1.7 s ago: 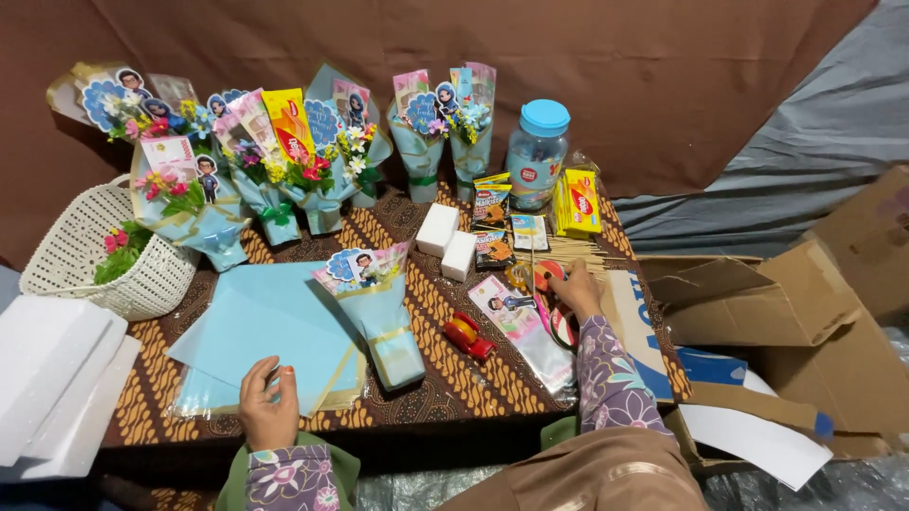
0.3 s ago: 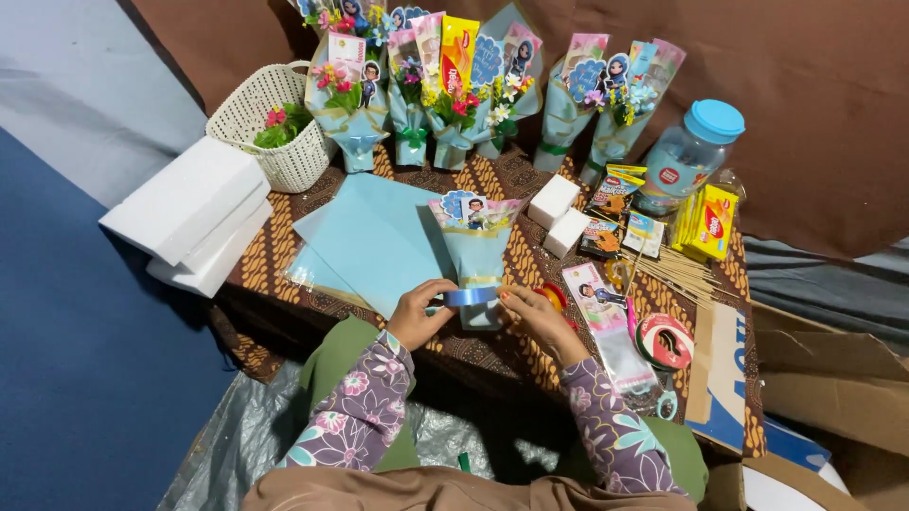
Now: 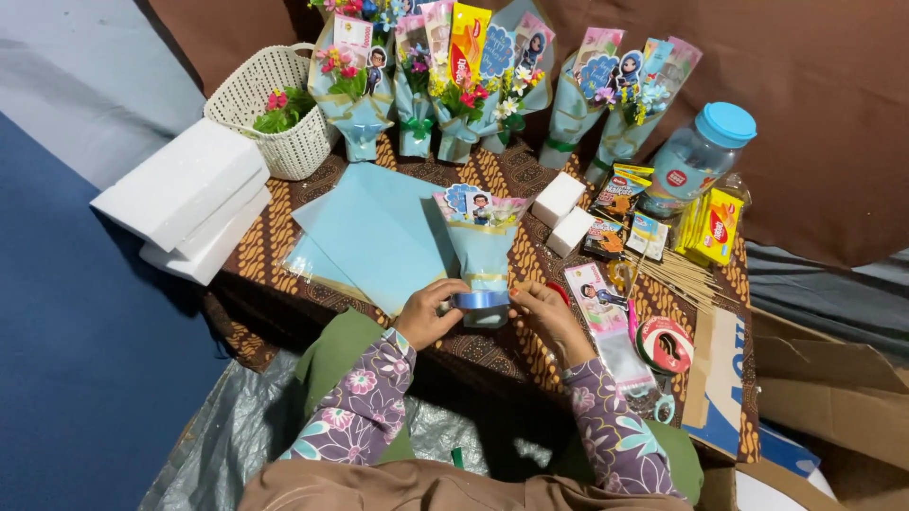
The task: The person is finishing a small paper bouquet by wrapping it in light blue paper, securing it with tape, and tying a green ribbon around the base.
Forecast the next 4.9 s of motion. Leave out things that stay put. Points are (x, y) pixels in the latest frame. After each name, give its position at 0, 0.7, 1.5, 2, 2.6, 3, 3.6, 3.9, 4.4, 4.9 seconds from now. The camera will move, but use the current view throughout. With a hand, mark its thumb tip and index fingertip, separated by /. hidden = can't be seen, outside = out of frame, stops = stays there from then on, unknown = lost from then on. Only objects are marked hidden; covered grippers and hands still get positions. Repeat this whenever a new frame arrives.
blue ribbon spool with orange core: (480, 301) (440, 290) (440, 291) (439, 291) (444, 294) (490, 305) (526, 335) (543, 349) (565, 349) (567, 338)
left hand: (460, 308)/(468, 291) (448, 300)/(453, 279) (456, 295)/(445, 283) (450, 288)/(446, 284) (445, 276)/(447, 269) (481, 279)/(486, 282) (536, 317)/(536, 312) (559, 340)/(557, 328) (542, 378)/(565, 362) (548, 342)/(545, 343)
right hand: (511, 293)/(512, 294) (529, 286)/(532, 288) (533, 285)/(537, 287) (536, 286)/(540, 288) (520, 308)/(527, 298) (520, 331)/(520, 328) (571, 358)/(574, 327) (559, 371)/(562, 343) (580, 370)/(577, 350) (584, 358)/(590, 334)

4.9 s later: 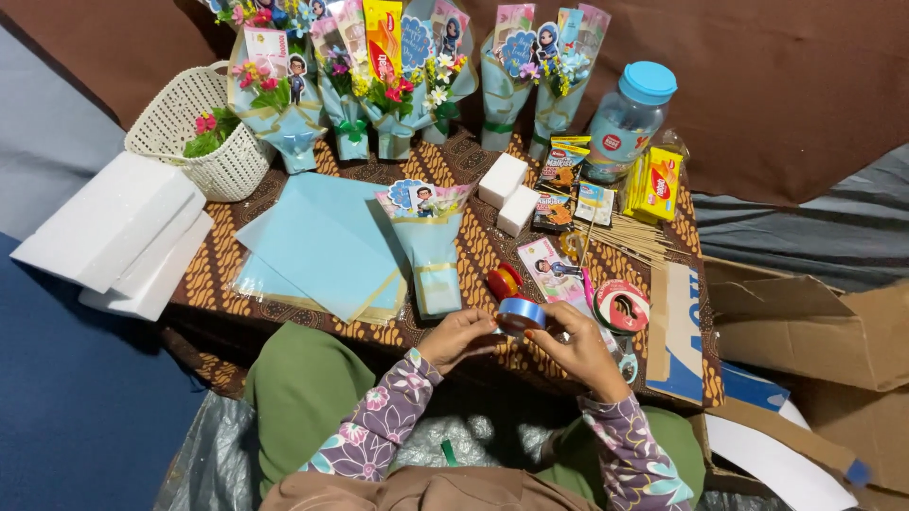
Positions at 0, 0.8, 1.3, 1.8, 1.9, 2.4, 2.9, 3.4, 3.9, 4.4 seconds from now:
blue ribbon spool with orange core: (520, 317) (547, 309) (604, 255) (617, 255) stops
green ribbon spool with red and white label: (622, 308) (622, 308) (622, 308) (622, 308) (622, 308) (634, 298) (576, 280) (524, 290) (491, 341) (454, 335)
left hand: (497, 323)/(495, 325) (541, 322)/(544, 291) (601, 263)/(596, 248) (627, 260)/(617, 235) (631, 267)/(619, 256) (630, 292)/(625, 272) (551, 292)/(559, 275) (514, 305)/(501, 294) (479, 355)/(466, 344) (450, 351)/(432, 333)
right hand: (529, 333)/(531, 309) (558, 322)/(561, 304) (697, 283)/(704, 277) (661, 315)/(656, 315) (652, 314)/(648, 319) (648, 315)/(657, 320) (630, 293)/(615, 280) (572, 285)/(561, 269) (524, 317)/(516, 315) (500, 318)/(496, 302)

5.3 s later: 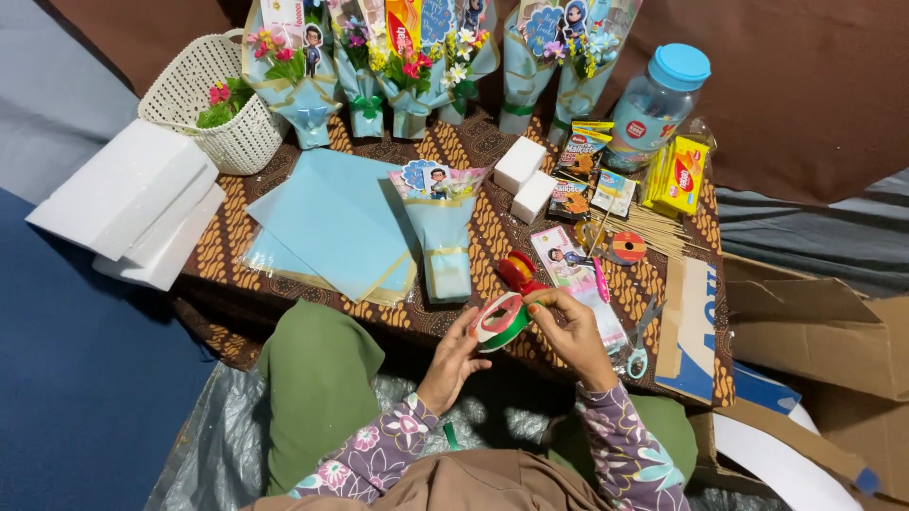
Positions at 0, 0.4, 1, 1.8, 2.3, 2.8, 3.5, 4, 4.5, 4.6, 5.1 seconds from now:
green ribbon spool with red and white label: (498, 321) (506, 320) (483, 333) (467, 340) (451, 341) (424, 336) (435, 329) (444, 335) (445, 336) (444, 338) (452, 336)
length of green ribbon: hidden hidden (531, 317) (553, 309) (569, 310) (567, 311) (572, 318) (554, 305) (561, 302) stops
scissors with light blue handles: (639, 345) (639, 345) (639, 345) (639, 345) (639, 345) (639, 345) (639, 345) (639, 345) (639, 345) (639, 345) (652, 326)
left hand: (477, 334)/(476, 310) (485, 343)/(494, 316) (487, 347)/(481, 331) (479, 350)/(479, 330) (466, 350)/(464, 329) (446, 348)/(444, 327) (450, 343)/(451, 322) (461, 346)/(459, 327) (462, 348)/(463, 327) (461, 346)/(461, 327) (467, 346)/(471, 325)
right hand: (529, 307)/(527, 309) (542, 302)/(541, 303) (573, 291)/(570, 296) (648, 277)/(648, 279) (693, 278)/(694, 285) (722, 284)/(722, 287) (723, 302)/(722, 301) (614, 285)/(615, 275) (530, 338)/(528, 330) (596, 328)/(595, 329) (627, 354)/(637, 354)

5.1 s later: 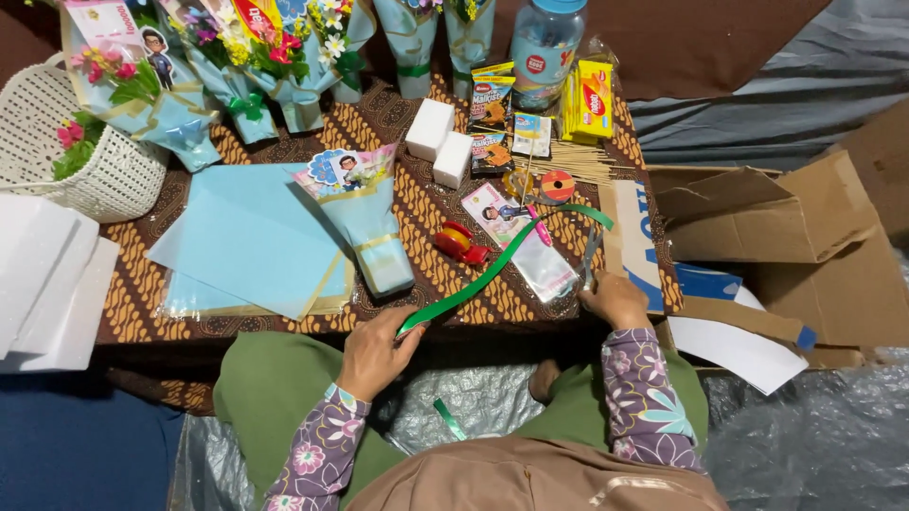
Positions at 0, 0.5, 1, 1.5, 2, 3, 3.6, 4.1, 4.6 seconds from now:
green ribbon spool with red and white label: (406, 325) (403, 330) (402, 331) (408, 329) (403, 314) (424, 311) stops
length of green ribbon: (504, 257) (493, 258) (490, 259) (495, 262) (493, 260) (509, 248) (519, 253) (522, 265) (492, 325)
pink utility knife: (540, 224) (540, 224) (540, 224) (536, 217) (600, 258) (488, 297) (460, 309) stops
left hand: (421, 334)/(419, 312) (417, 334)/(415, 315) (418, 336)/(416, 319) (423, 334)/(423, 316) (421, 316)/(418, 298) (441, 313)/(436, 294) (448, 316)/(438, 300) (446, 314)/(430, 294) (452, 314)/(430, 297)
right hand: (581, 292)/(591, 288) (616, 297)/(624, 293) (573, 255)/(571, 252) (538, 233)/(544, 225) (587, 263)/(604, 270) (493, 315)/(485, 307) (474, 321)/(466, 292) (466, 324)/(457, 318) (471, 327)/(456, 317)

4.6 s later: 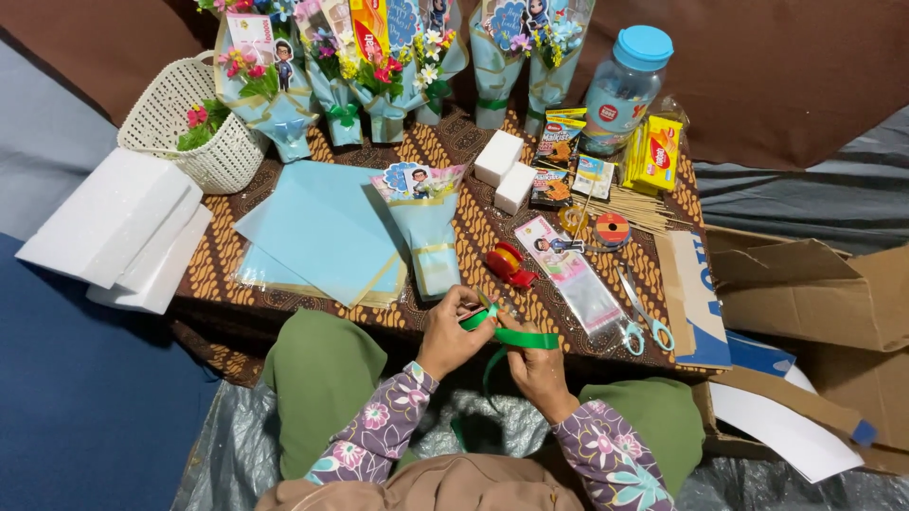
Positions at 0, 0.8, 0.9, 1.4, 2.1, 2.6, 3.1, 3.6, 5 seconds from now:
green ribbon spool with red and white label: (473, 315) (467, 312) (466, 311) (462, 310) (442, 315) (434, 311) (484, 288) (585, 246) (569, 258)
length of green ribbon: (531, 339) (523, 366) (523, 366) (527, 365) (511, 382) (520, 339) (549, 316) (759, 287) (526, 275)
pink utility knife: (498, 315) (504, 327) (504, 329) (509, 332) (555, 304) (528, 293) (544, 284) stops
left hand: (495, 321)/(477, 302) (479, 324)/(477, 303) (479, 326)/(477, 303) (474, 324)/(469, 300) (452, 326)/(446, 304) (444, 318)/(435, 301) (496, 296)/(488, 282) (609, 268)/(608, 248) (477, 247)/(482, 251)
right hand: (512, 337)/(499, 325) (506, 340)/(509, 317) (507, 339)/(510, 318) (513, 341)/(517, 320) (554, 316)/(559, 298) (537, 299)/(540, 288) (555, 317)/(540, 291) (749, 280)/(719, 281) (584, 256)/(570, 245)

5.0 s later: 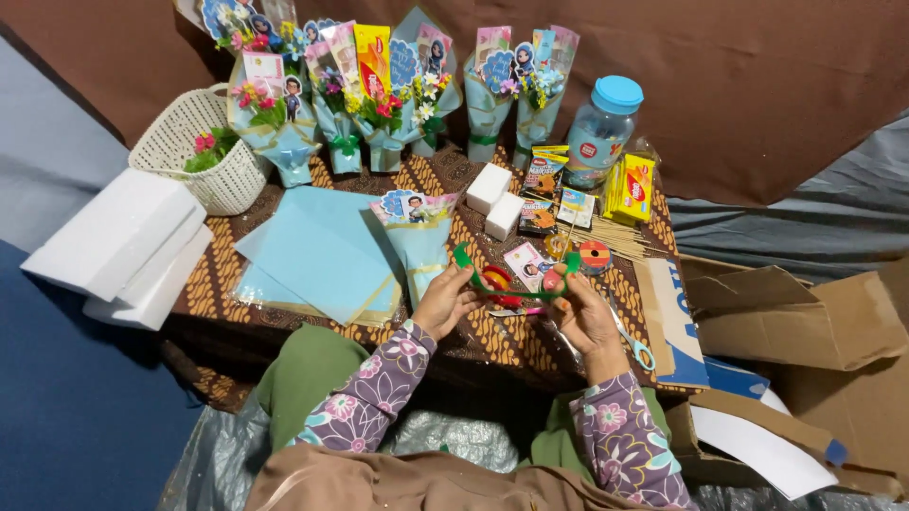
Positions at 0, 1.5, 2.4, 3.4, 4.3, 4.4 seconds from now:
length of green ribbon: (517, 294) (462, 280) (446, 291) (454, 277) (463, 258) (459, 256)
left hand: (471, 267)/(476, 271) (458, 268)/(466, 243) (455, 247)/(455, 263) (445, 260)/(453, 262) (454, 274)/(455, 232) (450, 279)/(450, 229)
right hand: (570, 276)/(557, 266) (461, 245)/(454, 241) (454, 252)/(448, 243) (448, 261)/(445, 256) (467, 251)/(476, 243) (470, 249)/(479, 239)

